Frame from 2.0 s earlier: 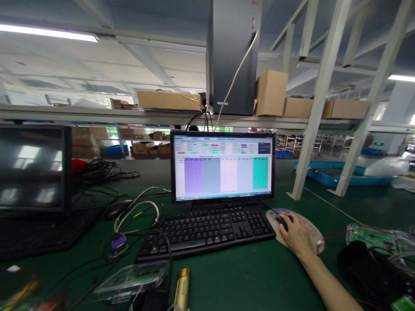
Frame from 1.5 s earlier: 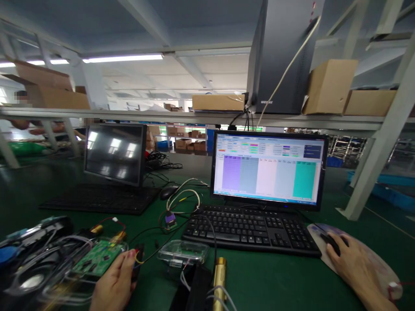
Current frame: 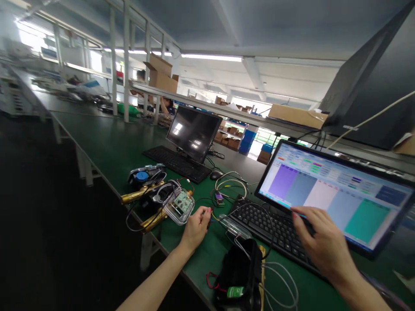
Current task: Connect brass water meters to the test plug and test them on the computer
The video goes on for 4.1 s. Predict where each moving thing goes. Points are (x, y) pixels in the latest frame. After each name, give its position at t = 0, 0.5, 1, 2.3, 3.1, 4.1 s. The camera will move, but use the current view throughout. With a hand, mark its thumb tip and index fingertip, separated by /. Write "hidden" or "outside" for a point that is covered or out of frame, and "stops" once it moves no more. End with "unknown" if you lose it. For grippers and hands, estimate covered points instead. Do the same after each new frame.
black and red test plug: (209, 213) (208, 218) (208, 215) (209, 220) (211, 213) (212, 187)
black computer mouse: (382, 305) outside stops
left hand: (209, 210)/(211, 216) (208, 211)/(210, 217) (208, 211)/(211, 217) (209, 211)/(212, 220) (213, 216)/(214, 212) (215, 196)/(214, 195)
right hand: (295, 220)/(291, 213) (214, 217)/(219, 222) (207, 218)/(215, 224) (214, 225)/(216, 231) (217, 219)/(219, 227) (253, 247)/(261, 244)

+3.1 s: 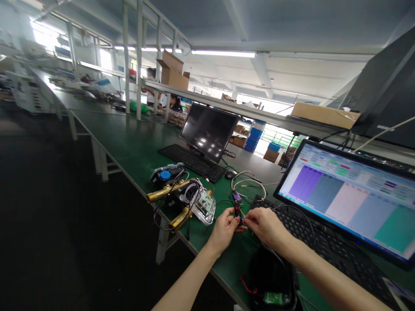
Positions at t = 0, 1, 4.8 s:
black and red test plug: (238, 213) (239, 187) (282, 228)
left hand: (242, 217)/(240, 212) (243, 196)/(241, 195) (287, 239)/(281, 228)
right hand: (246, 220)/(247, 227) (292, 251)/(295, 248) unknown

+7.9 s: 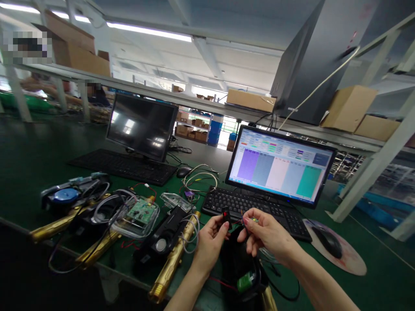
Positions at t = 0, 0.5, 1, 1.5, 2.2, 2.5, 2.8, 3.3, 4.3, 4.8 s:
right hand: (242, 217)/(245, 224) (241, 222)/(245, 229) (241, 224)/(243, 233) (240, 225)/(240, 233) (241, 226)/(242, 235) (240, 226)/(244, 235) (237, 231)/(245, 239) (238, 236)/(241, 241) (235, 227)/(235, 230) (236, 228)/(240, 237)

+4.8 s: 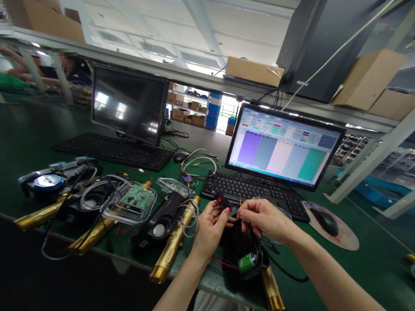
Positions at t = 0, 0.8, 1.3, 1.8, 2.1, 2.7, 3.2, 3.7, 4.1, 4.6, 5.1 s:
black and red test plug: (223, 202) (223, 204) (223, 203) (223, 204) (222, 205) (222, 205) (224, 206) (225, 207) (226, 210) (226, 211) (227, 216)
left hand: (229, 209)/(225, 205) (228, 209)/(226, 208) (230, 210)/(227, 205) (228, 209)/(226, 207) (226, 210)/(225, 210) (227, 210)/(225, 211) (228, 210)/(226, 212) (227, 212)/(226, 207) (225, 212)/(225, 213) (226, 213)/(227, 215) (227, 216)/(227, 217)
right hand: (237, 213)/(241, 222) (237, 216)/(241, 224) (237, 209)/(238, 215) (236, 214)/(239, 220) (236, 217)/(238, 223) (237, 218)/(239, 222) (237, 215)/(238, 222) (236, 216)/(239, 228) (236, 218)/(240, 230) (237, 217)/(240, 229) (233, 218)/(236, 229)

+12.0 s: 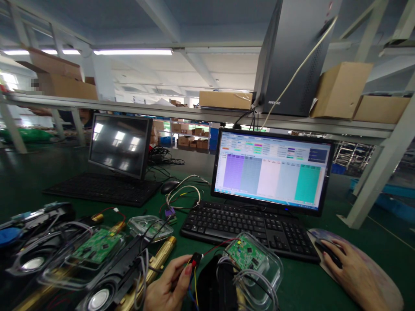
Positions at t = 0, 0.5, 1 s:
right hand: (328, 254)/(325, 242) (330, 253)/(333, 237) (337, 254)/(337, 236)

